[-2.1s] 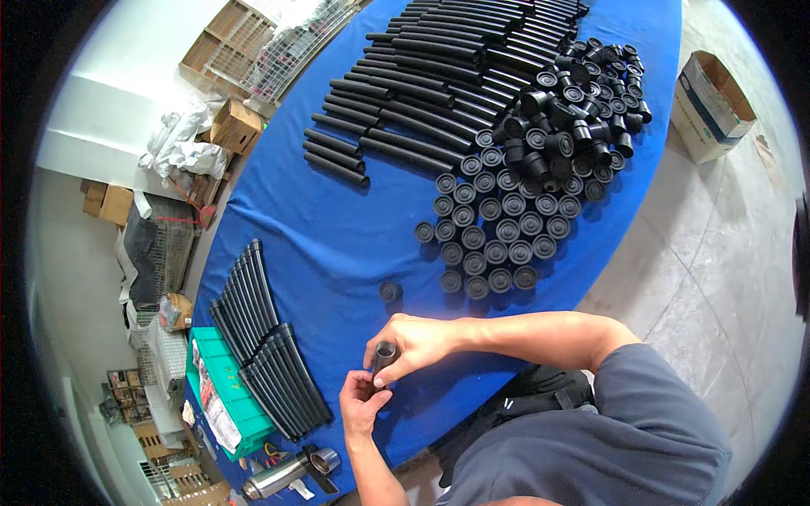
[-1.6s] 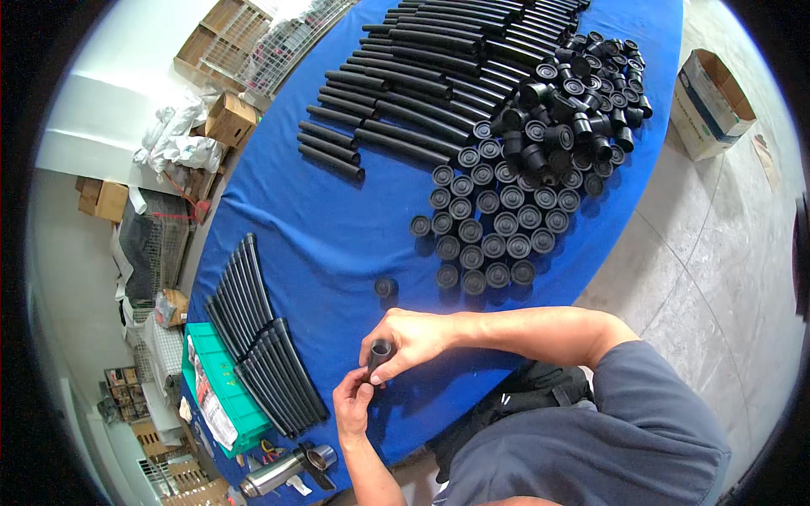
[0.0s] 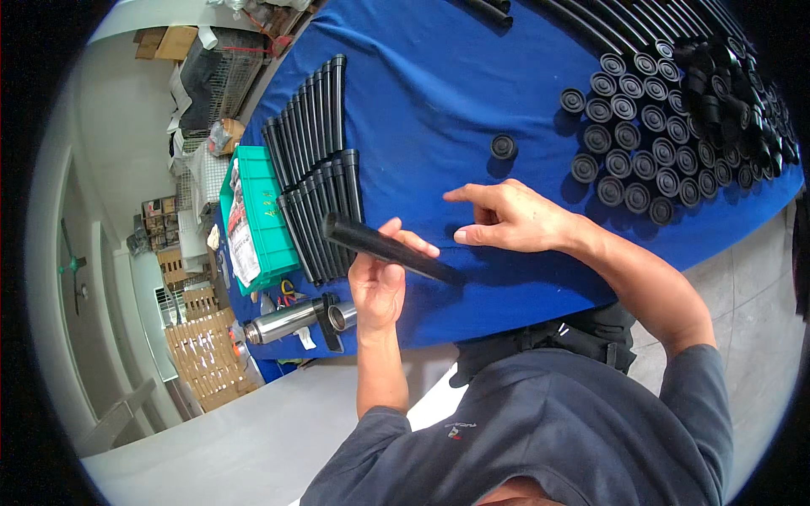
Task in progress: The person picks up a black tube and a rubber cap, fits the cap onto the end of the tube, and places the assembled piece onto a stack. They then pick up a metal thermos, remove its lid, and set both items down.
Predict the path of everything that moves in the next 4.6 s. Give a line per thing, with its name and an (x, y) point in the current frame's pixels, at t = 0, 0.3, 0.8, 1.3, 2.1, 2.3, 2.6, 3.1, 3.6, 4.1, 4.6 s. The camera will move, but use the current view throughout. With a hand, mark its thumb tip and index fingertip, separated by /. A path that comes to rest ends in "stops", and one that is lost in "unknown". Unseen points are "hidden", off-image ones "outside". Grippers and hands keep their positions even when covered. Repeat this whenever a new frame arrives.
black plastic tube: (392, 250) (455, 238) (456, 250) (453, 257) (455, 243) (456, 246) (454, 245) (452, 245) (448, 223) (432, 188) (405, 170)
left hand: (397, 271)/(406, 227) (446, 259)/(451, 233) (449, 267)/(445, 241) (453, 280)/(448, 242) (443, 266)/(453, 238) (444, 270)/(447, 240) (439, 269)/(449, 242) (435, 268)/(443, 245) (446, 237)/(420, 218) (433, 185)/(463, 174) (425, 171)/(438, 159)
right hand: (460, 239)/(453, 205) (466, 270)/(427, 214) (468, 273)/(442, 244) (469, 279)/(442, 254) (465, 266)/(447, 243) (464, 270)/(442, 243) (462, 268)/(445, 244) (462, 265)/(445, 240) (463, 230)/(462, 203) (461, 226)/(453, 189) (503, 171)/(494, 136)

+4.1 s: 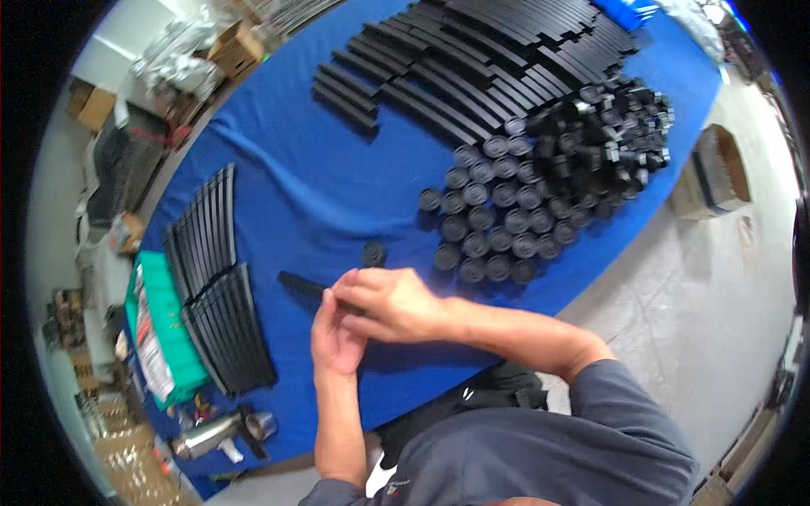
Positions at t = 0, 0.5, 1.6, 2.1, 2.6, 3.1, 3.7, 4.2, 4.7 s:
black plastic tube: (321, 293) (296, 278) (302, 286) (303, 283) (302, 280) (303, 278) (303, 277) (301, 274) (325, 274)
black rubber cap: (373, 254) hidden (365, 273) (365, 272) (365, 274) (364, 273) (363, 272) (361, 275) hidden
left hand: (323, 290)/(348, 276) (314, 278)/(324, 265) (333, 275)/(331, 265) (336, 271)/(339, 263) (337, 267)/(341, 267) (336, 266)/(343, 264) (336, 266)/(342, 263) (330, 262)/(337, 262) (315, 266)/(312, 260)
right hand: (352, 325)/(340, 292) (383, 268)/(371, 238) (375, 285)/(368, 261) (375, 282)/(369, 258) (376, 282)/(368, 258) (376, 280)/(369, 258) (374, 280)/(367, 258) (369, 292)/(371, 229) (380, 286)/(372, 264)

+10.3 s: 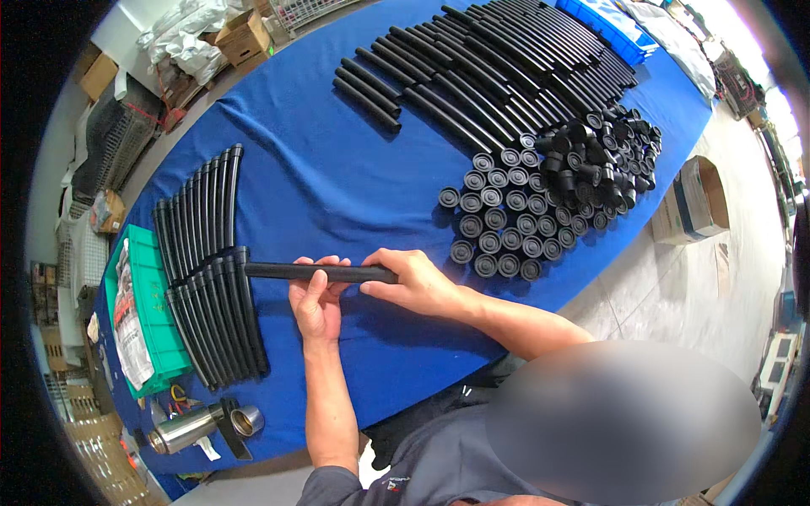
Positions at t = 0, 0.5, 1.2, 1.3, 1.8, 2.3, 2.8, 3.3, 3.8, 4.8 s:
black plastic tube: (321, 272) (326, 268) (328, 272) (333, 264) (332, 260) (334, 261) (332, 264) (323, 269) stops
left hand: (319, 272)/(311, 259) (324, 267)/(321, 256) (327, 271)/(323, 258) (337, 260)/(332, 247) (336, 260)/(330, 253) (340, 258)/(332, 249) (330, 263)/(326, 254) (327, 265)/(322, 255) (325, 267)/(323, 254) (320, 269)/(315, 258)
right hand: (370, 290)/(367, 263) (373, 282)/(367, 259) (375, 293)/(376, 276) (382, 280)/(377, 253) (387, 269)/(382, 248) (387, 272)/(381, 245) (387, 284)/(384, 264) (374, 282)/(366, 253) (377, 291)/(374, 272) (370, 289)/(370, 272)

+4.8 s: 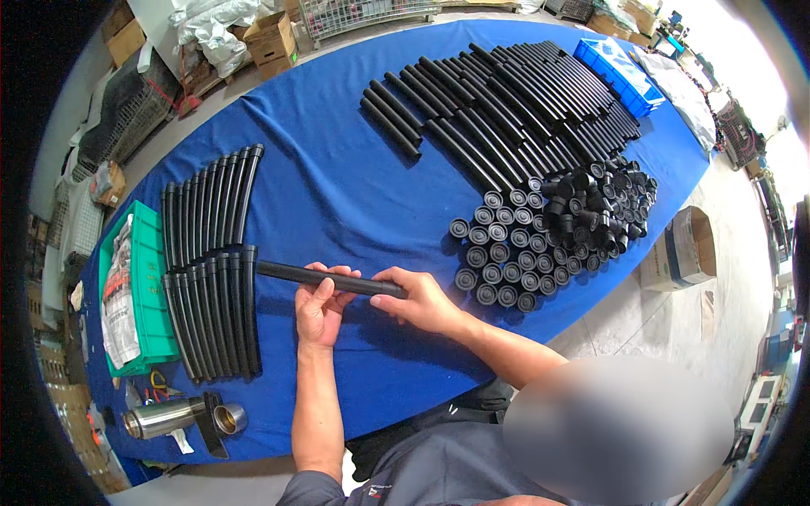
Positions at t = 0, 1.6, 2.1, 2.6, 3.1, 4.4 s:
right hand: (375, 304)/(375, 289) (380, 300)/(377, 272) (379, 307)/(376, 282) (381, 300)/(381, 274) (379, 304)/(378, 288) (380, 302)/(380, 283)

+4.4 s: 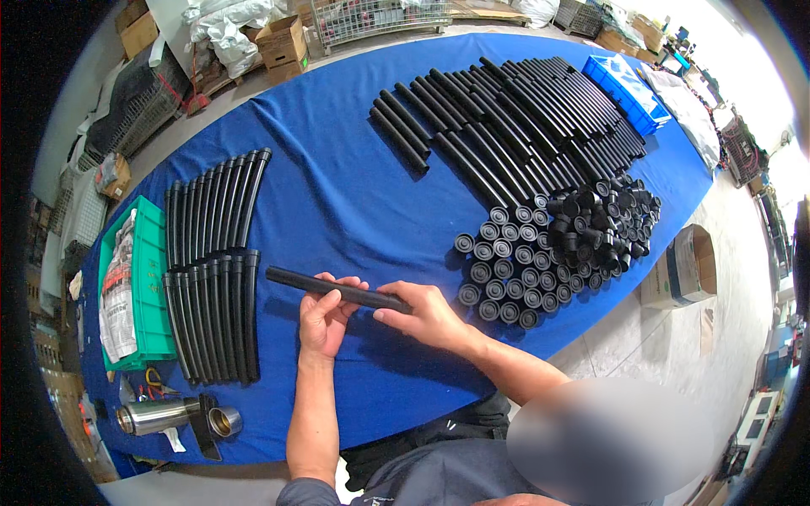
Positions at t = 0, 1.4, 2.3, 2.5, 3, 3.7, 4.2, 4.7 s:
black plastic tube: (339, 291) (339, 299) (175, 315) (176, 314) (177, 322) (176, 331) stops
right hand: (382, 312)/(382, 293) (386, 300)/(379, 287) (388, 298)/(382, 266) (387, 298)/(381, 268) (389, 300)/(381, 275) (387, 296)/(378, 274) (375, 311)/(368, 287) (368, 313)/(360, 287)

